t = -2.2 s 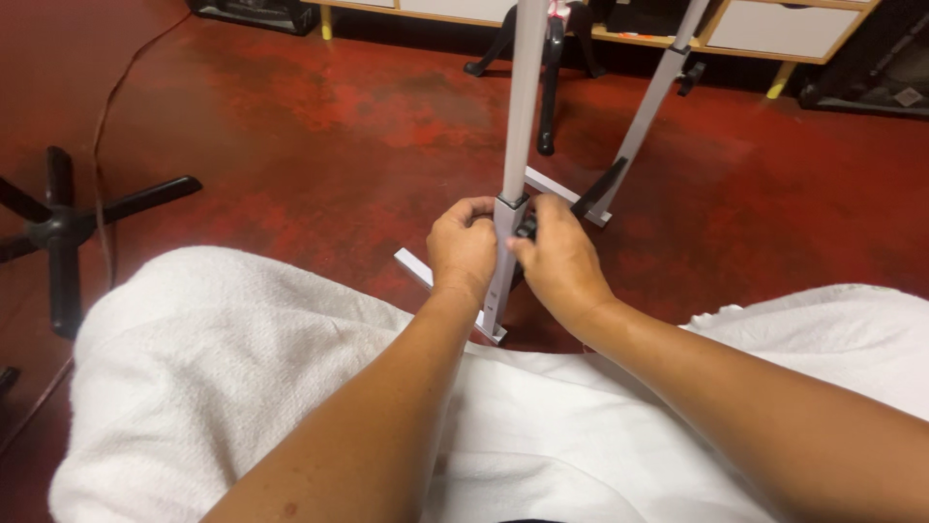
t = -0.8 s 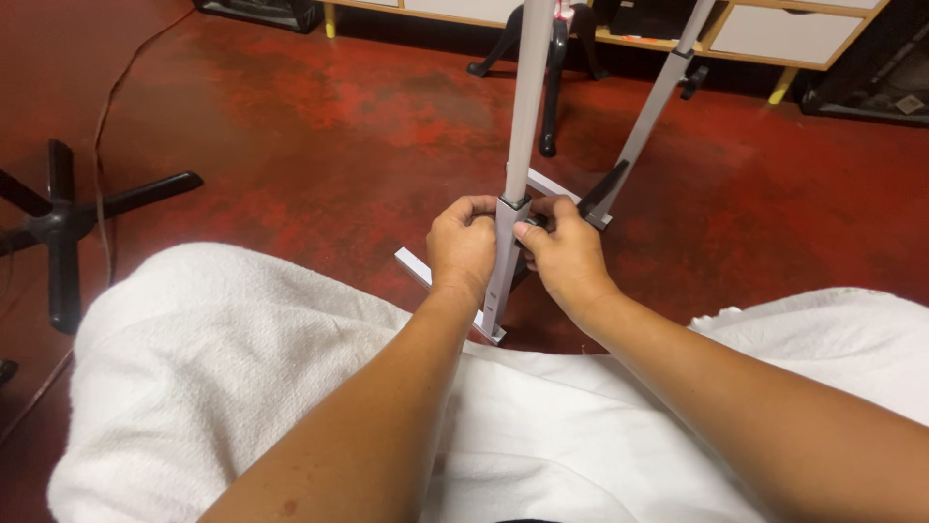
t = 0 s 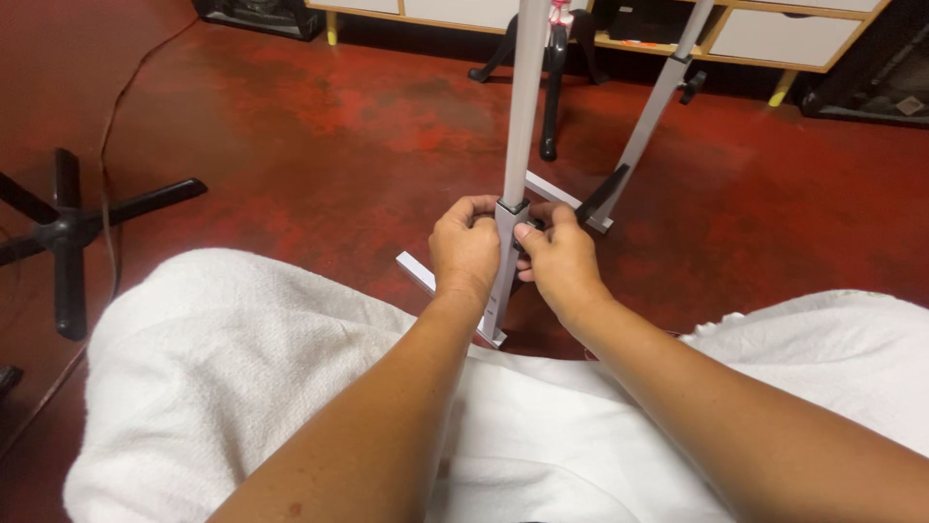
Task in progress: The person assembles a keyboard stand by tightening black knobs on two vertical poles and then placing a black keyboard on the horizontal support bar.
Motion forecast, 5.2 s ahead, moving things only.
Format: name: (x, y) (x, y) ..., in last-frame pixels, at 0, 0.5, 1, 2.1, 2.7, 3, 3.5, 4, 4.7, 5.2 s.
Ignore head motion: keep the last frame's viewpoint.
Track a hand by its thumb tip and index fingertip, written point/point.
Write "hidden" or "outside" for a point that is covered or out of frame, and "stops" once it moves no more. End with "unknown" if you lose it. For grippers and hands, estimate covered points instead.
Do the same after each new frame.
left hand: (483, 223)/(501, 207) (487, 220)/(500, 205) (515, 186)/(510, 186) (484, 215)/(502, 195) (486, 219)/(502, 203) (480, 222)/(498, 203) (482, 221)/(498, 201) (489, 228)/(495, 209) (521, 205)/(509, 187) (516, 211)/(505, 192)
right hand: (521, 224)/(530, 215) (545, 213)/(527, 221) (532, 211)/(531, 220) (536, 213)/(520, 220) (520, 218)/(522, 214) (532, 214)/(515, 222) (522, 215)/(525, 207) (523, 205)/(514, 217) (505, 111)/(499, 108) (507, 96)/(500, 85)

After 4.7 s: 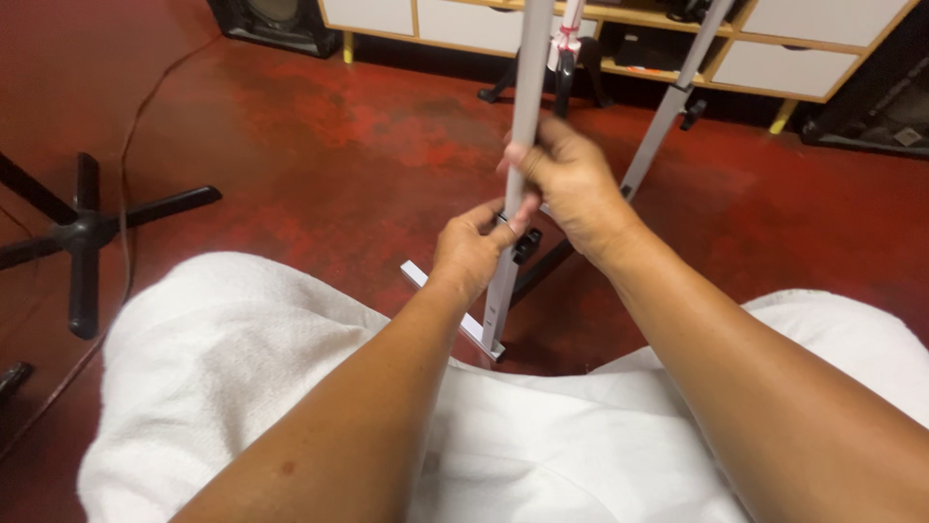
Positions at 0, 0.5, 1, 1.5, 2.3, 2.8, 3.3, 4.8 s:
white metal keyboard stand: (505, 272) (504, 273) (502, 269) (503, 270) (502, 274) (502, 279) (466, 286) (472, 263)
black star knob: (527, 245) (527, 245) (527, 245) (527, 245) (528, 241) (518, 240) (305, 211) (305, 211)
black star knob: (694, 113) (694, 113) (694, 113) (694, 113) (694, 113) (694, 113) (694, 113) (612, 183)
left hand: (524, 219)/(513, 202) (519, 225)/(509, 207) (516, 230)/(511, 199) (495, 224)/(503, 201) (512, 222)/(509, 200) (517, 219)/(513, 202) (434, 200)/(423, 184) (435, 204)/(409, 168)
right hand: (511, 131)/(505, 128) (513, 117)/(506, 106) (505, 154)/(513, 124) (543, 199)/(537, 188) (510, 249)/(526, 220) (511, 248)/(525, 218) (479, 209)/(482, 201) (611, 190)/(615, 195)

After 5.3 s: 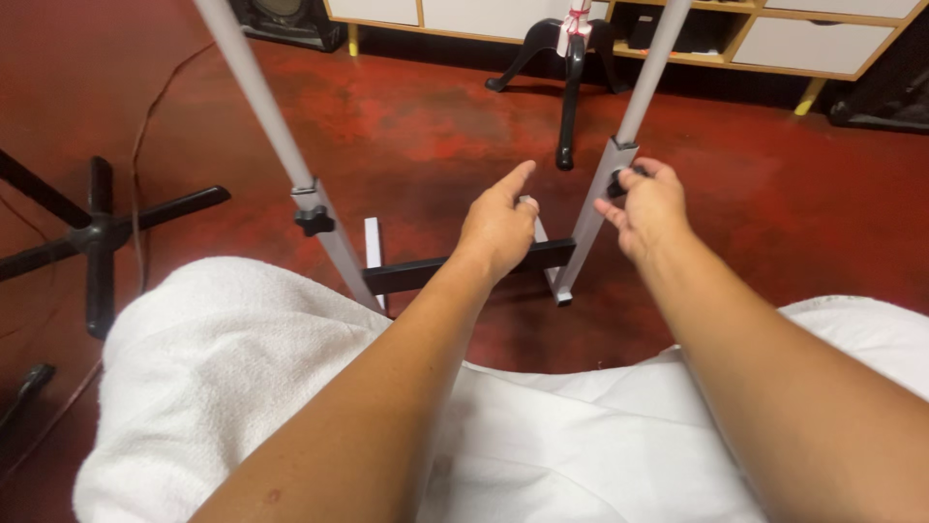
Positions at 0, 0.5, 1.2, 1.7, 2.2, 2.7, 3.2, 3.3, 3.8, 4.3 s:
white metal keyboard stand: (436, 272) (462, 284) (451, 282) (448, 282) (438, 284) (443, 282) (443, 283) (445, 282) (438, 282) (432, 283)
black star knob: (621, 182) (601, 225) (598, 227) (604, 224) (585, 226) (603, 220) stops
left hand: (528, 212)/(529, 172) (582, 193)/(596, 165) (574, 218)/(596, 176) (564, 217)/(598, 180) (568, 220)/(596, 181) (566, 219)/(601, 180) (562, 222)/(601, 182) (563, 223)/(600, 183) (558, 227)/(596, 185) (566, 224)/(600, 183)
right hand: (626, 172)/(632, 159) (611, 211)/(611, 209) (610, 204)/(623, 215) (627, 212)/(597, 225) (601, 205)/(595, 219) (586, 220)/(617, 206) (620, 212)/(613, 226) (617, 211)/(626, 223) (624, 217)/(597, 222) (584, 218)/(615, 216)

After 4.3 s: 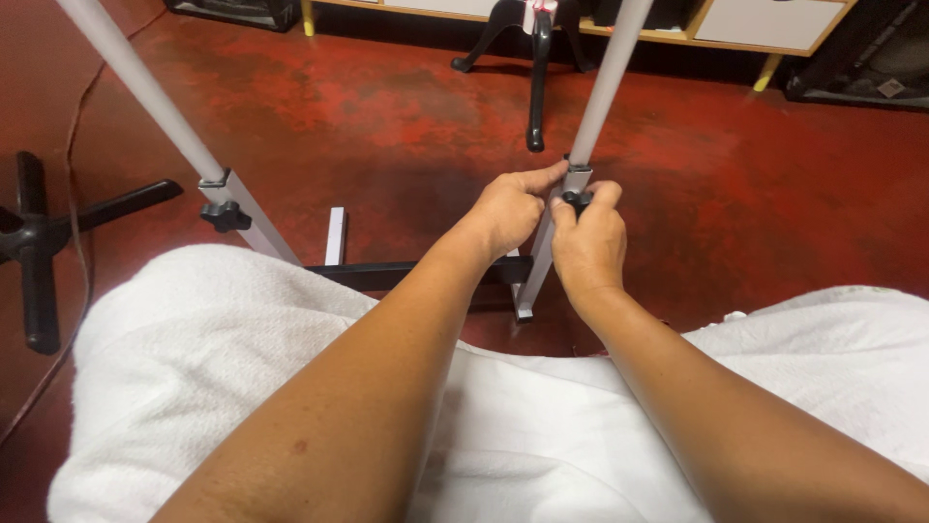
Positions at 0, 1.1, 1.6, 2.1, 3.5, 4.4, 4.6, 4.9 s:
left hand: (541, 206)/(574, 163) (542, 208)/(570, 159) (551, 157)/(563, 165) (550, 159)/(564, 169) (547, 159)/(558, 178) (552, 165)/(564, 163) (548, 164)/(570, 165) (541, 167)/(560, 176)
right hand: (559, 200)/(590, 197) (586, 182)/(578, 197) (590, 177)/(579, 187) (566, 194)/(592, 182) (598, 172)/(571, 174) (597, 169)/(575, 171) (579, 174)/(585, 184) (571, 175)/(591, 177)

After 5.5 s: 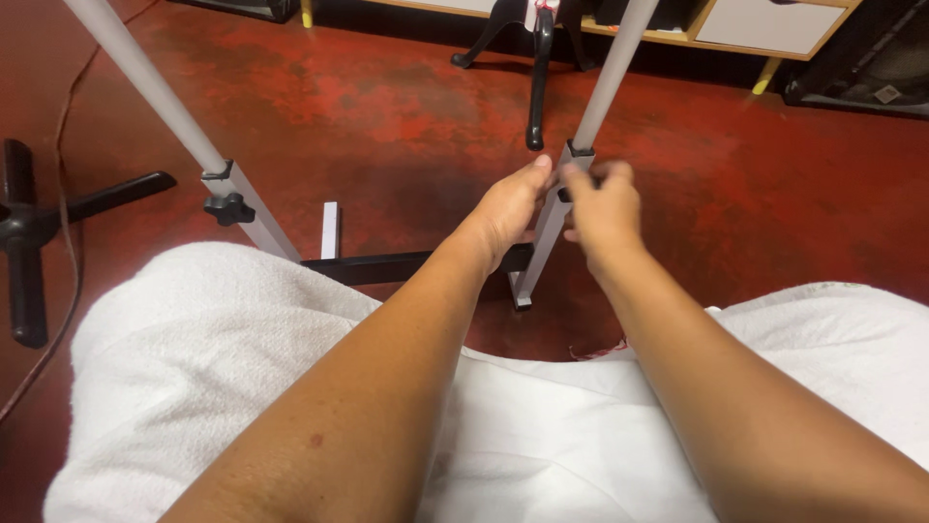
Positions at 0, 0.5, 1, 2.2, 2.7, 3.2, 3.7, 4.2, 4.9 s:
left hand: (546, 157)/(565, 165) (546, 161)/(559, 180) (551, 163)/(562, 178) (519, 148)/(530, 172) (524, 146)/(547, 164) (532, 147)/(533, 152) (540, 139)/(549, 142) (533, 143)/(535, 154) (521, 138)/(528, 158)
right hand: (571, 174)/(587, 182) (574, 171)/(587, 177) (593, 162)/(570, 176) (569, 170)/(587, 175) (585, 163)/(577, 179) (593, 165)/(588, 176) (598, 173)/(574, 176) (580, 163)/(594, 169) (594, 164)/(580, 176)

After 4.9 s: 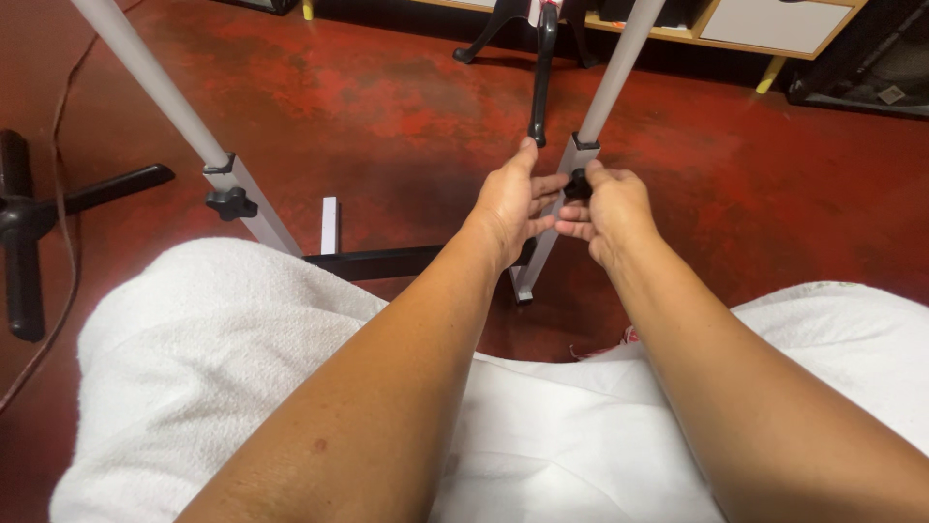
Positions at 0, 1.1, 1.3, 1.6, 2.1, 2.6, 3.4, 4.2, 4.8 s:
left hand: (527, 137)/(533, 157) (535, 143)/(537, 158) (543, 150)/(543, 162) (543, 148)/(545, 160) (547, 143)/(550, 157) (546, 128)/(558, 153) (559, 132)/(565, 155) (554, 131)/(566, 156) (552, 138)/(563, 164)
right hand: (600, 163)/(585, 176) (569, 170)/(599, 167) (567, 179)/(593, 178) (571, 169)/(591, 171) (570, 172)/(584, 171) (593, 106)/(599, 97) (581, 168)/(598, 139) (606, 165)/(580, 180) (577, 168)/(596, 166)

